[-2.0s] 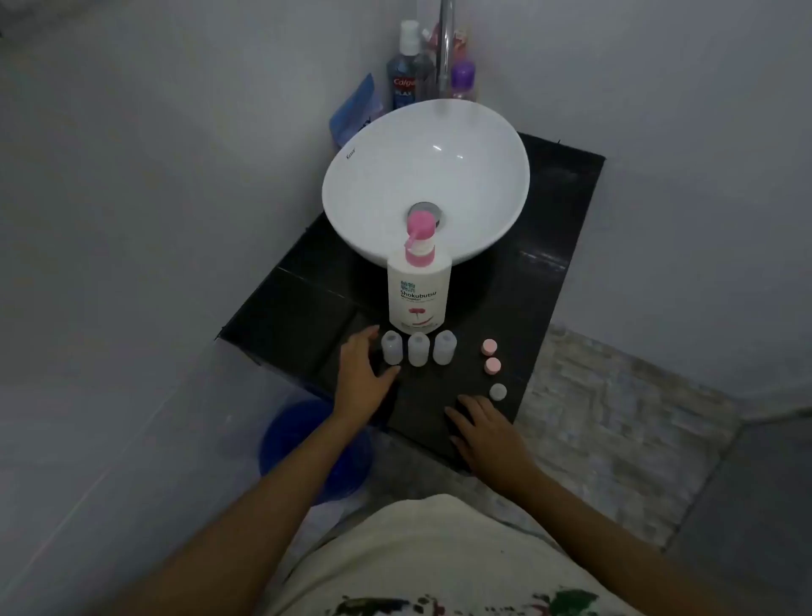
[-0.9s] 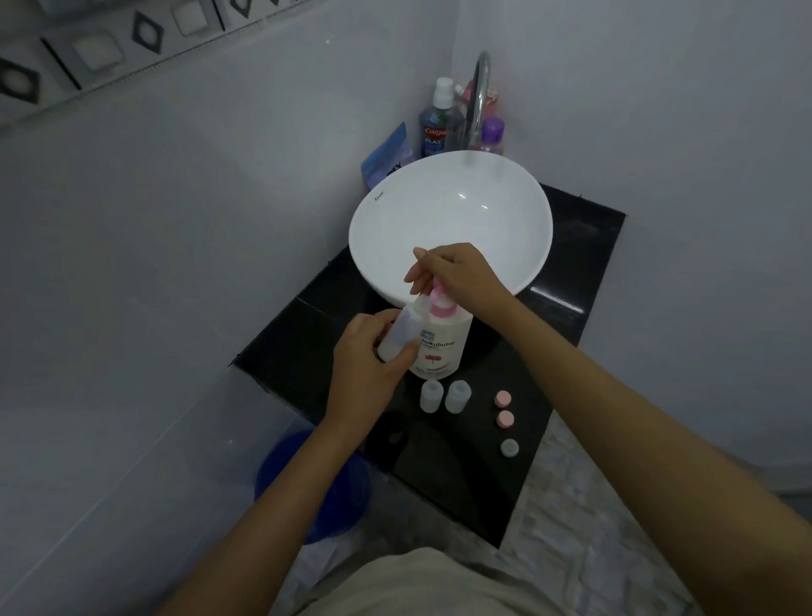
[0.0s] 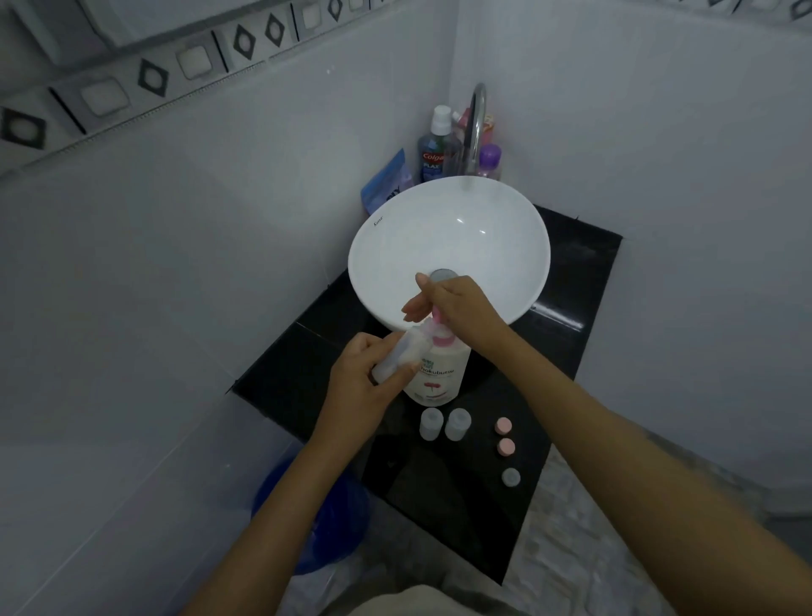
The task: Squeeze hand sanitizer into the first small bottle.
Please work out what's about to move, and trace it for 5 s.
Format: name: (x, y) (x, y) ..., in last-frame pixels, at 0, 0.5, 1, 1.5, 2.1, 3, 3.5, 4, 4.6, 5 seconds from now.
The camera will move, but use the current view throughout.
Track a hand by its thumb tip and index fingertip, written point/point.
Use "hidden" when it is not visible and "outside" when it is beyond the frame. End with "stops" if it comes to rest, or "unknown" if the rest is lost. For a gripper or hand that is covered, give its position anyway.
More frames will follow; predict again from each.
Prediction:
right hand: (418, 275)/(406, 309) (425, 272)/(408, 302) (422, 275)/(406, 304) (423, 273)/(406, 303) (424, 273)/(406, 303) (424, 283)/(407, 312) (426, 286)/(408, 315) (426, 286)/(408, 314) (425, 288)/(408, 316) (426, 268)/(406, 290)

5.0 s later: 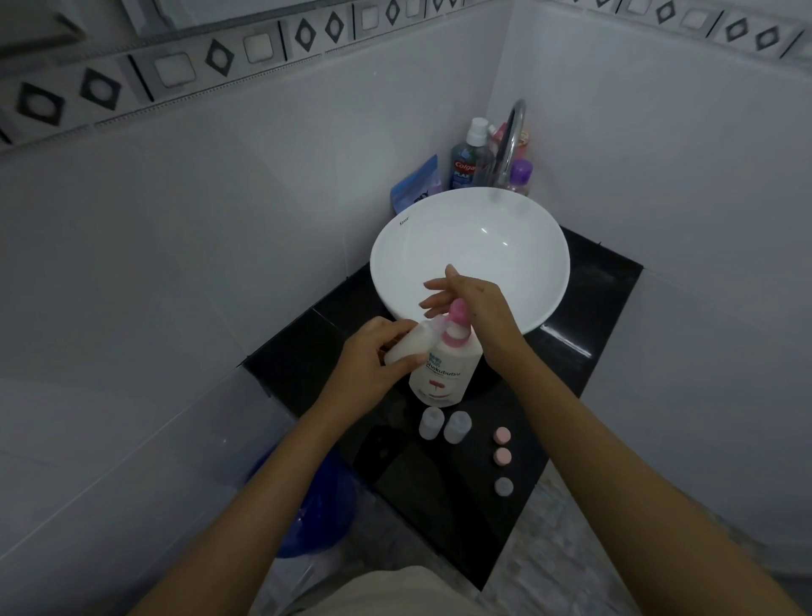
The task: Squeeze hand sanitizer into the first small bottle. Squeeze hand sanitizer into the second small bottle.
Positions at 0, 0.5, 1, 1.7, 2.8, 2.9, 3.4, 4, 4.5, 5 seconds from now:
small clear plastic bottle: (414, 343) (404, 343) (394, 421) (402, 419) stops
small clear plastic bottle: (431, 423) (431, 423) (431, 423) (434, 425) (414, 348) (414, 346) (420, 343) stops
left hand: (423, 353)/(419, 317) (414, 359)/(407, 329) (401, 434)/(399, 411) (439, 435)/(426, 390) (428, 347)/(424, 324) (428, 346)/(422, 323) (434, 348)/(428, 325) stops
right hand: (447, 269)/(425, 288) (447, 273)/(428, 301) (441, 277)/(423, 307) (444, 279)/(426, 307) (446, 291)/(425, 302) (446, 292)/(426, 303) (447, 288)/(424, 311) (445, 288)/(423, 315) (445, 284)/(423, 314) (446, 281)/(424, 310)

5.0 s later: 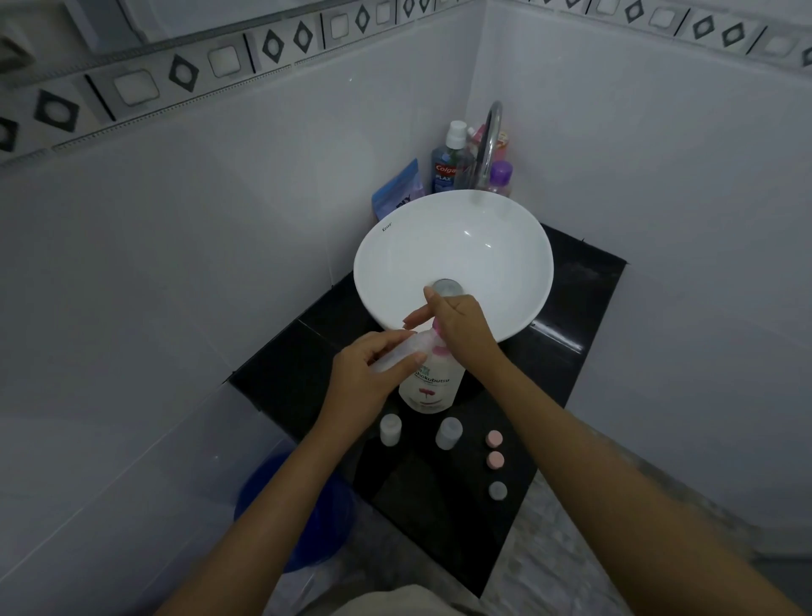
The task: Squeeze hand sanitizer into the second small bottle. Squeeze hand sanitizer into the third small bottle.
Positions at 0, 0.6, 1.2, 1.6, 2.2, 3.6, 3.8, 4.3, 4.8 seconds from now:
small clear plastic bottle: (403, 352) (404, 353) (404, 353) (401, 349) (400, 349) (423, 433) (417, 436) stops
left hand: (419, 355)/(414, 331) (421, 356)/(416, 333) (422, 357)/(418, 334) (420, 351)/(417, 327) (418, 351)/(414, 328) (432, 437)/(428, 410) (425, 439)/(424, 416) (439, 445)/(424, 404) (458, 437)/(447, 415)

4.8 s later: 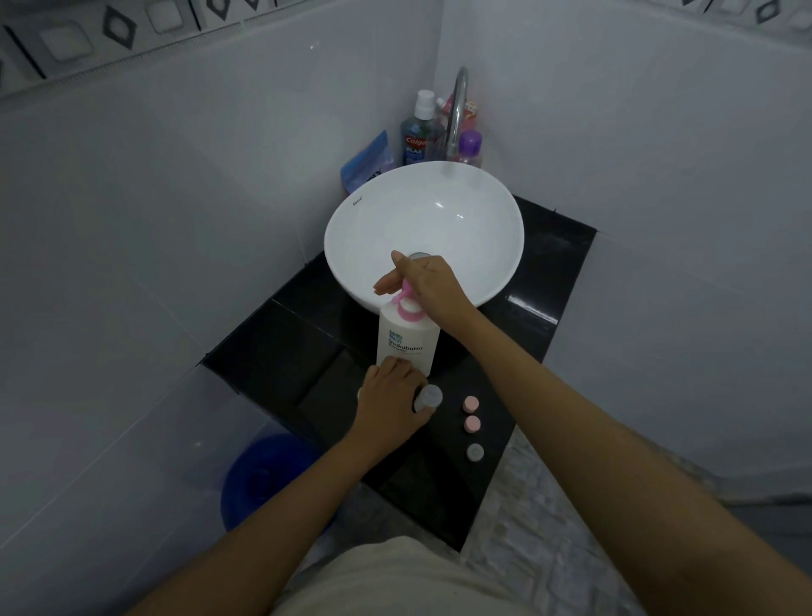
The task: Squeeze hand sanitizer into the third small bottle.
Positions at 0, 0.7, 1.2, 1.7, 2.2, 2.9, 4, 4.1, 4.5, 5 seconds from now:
small clear plastic bottle: (428, 399) (369, 332) (369, 320) (371, 316) (369, 313) (370, 311) (369, 316) (371, 318) (369, 313) (371, 320)
left hand: (434, 401)/(423, 382) (383, 334)/(377, 315) (386, 318)/(381, 298) (387, 315)/(385, 293) (389, 311)/(387, 291) (390, 309)/(391, 290) (390, 314)/(389, 292) (391, 316)/(389, 295) (386, 312)/(385, 288) (388, 317)/(387, 295)

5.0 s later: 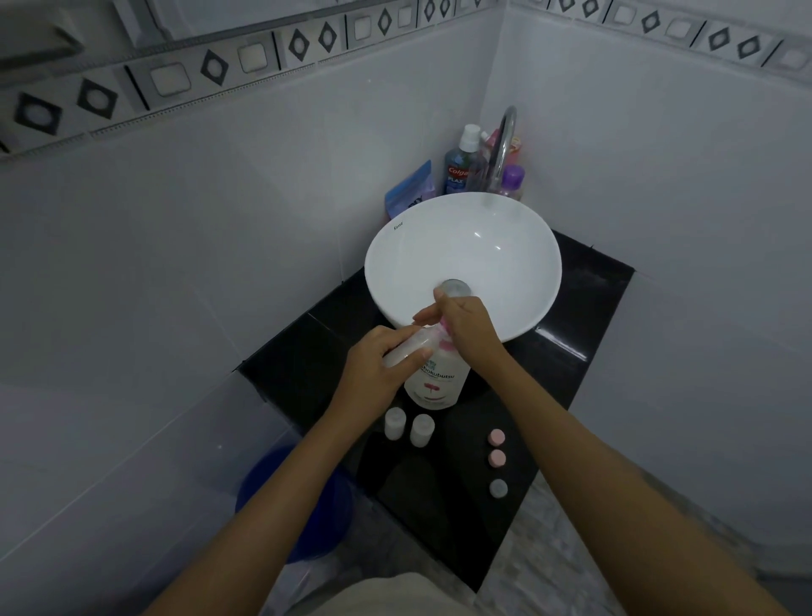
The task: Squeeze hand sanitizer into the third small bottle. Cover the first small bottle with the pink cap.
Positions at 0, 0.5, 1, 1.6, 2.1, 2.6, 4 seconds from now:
small clear plastic bottle: (412, 347) (407, 354) (389, 384) (417, 462) (421, 450) (437, 457) (434, 481)
small pink cap: (496, 437) (496, 437) (496, 437) (498, 438) (474, 417) (478, 442) (480, 473)
left hand: (428, 345)/(427, 323) (417, 354)/(416, 327) (393, 376)/(401, 349) (410, 439)/(417, 419) (414, 426)/(425, 412) (437, 435)/(444, 422) (442, 455)/(448, 437)
right hand: (437, 291)/(415, 320) (445, 270)/(428, 282) (510, 301)/(489, 308) (491, 435)/(505, 428) (477, 417)/(468, 400) (477, 418)/(475, 439) (487, 449)/(474, 451)

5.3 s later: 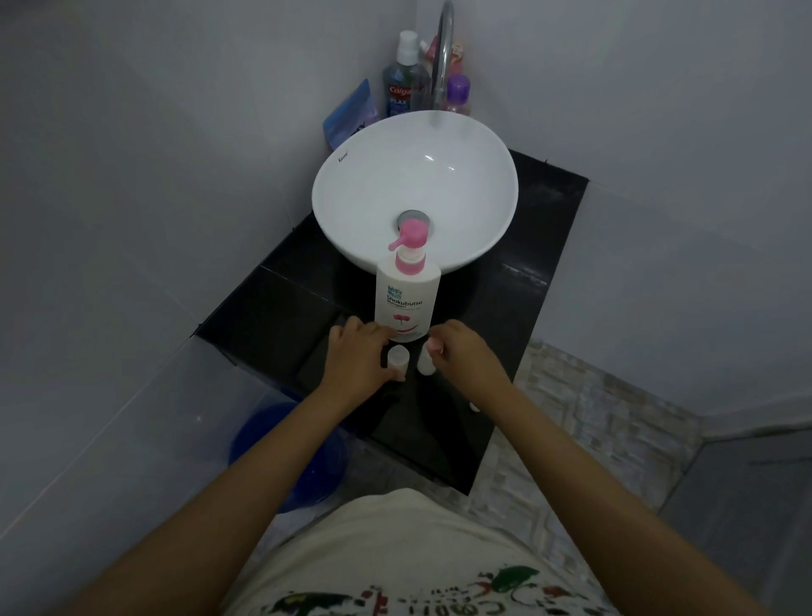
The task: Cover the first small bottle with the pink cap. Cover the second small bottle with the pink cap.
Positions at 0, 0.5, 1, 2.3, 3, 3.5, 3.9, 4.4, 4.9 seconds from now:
small clear plastic bottle: (398, 362) (399, 353) (396, 328) (413, 384) (400, 396) (395, 401) (393, 403) (395, 374) (385, 360)
small pink cap: hidden hidden (473, 375) (456, 358) (450, 367) (448, 369) (444, 371) (427, 355) (397, 348)
left hand: (407, 373)/(396, 330) (405, 366)/(398, 340) (403, 351)/(395, 329) (410, 377)/(420, 354) (404, 380)/(412, 357) (401, 382)/(411, 361) (400, 388)/(410, 366) (385, 388)/(379, 354) (355, 378)/(348, 355)
right hand: (435, 345)/(433, 341) (429, 365)/(431, 326) (469, 385)/(477, 369) (454, 339)/(454, 357) (453, 348)/(448, 367) (447, 372)/(441, 353) (445, 377)/(438, 363) (423, 361)/(420, 343) (406, 357)/(404, 344)

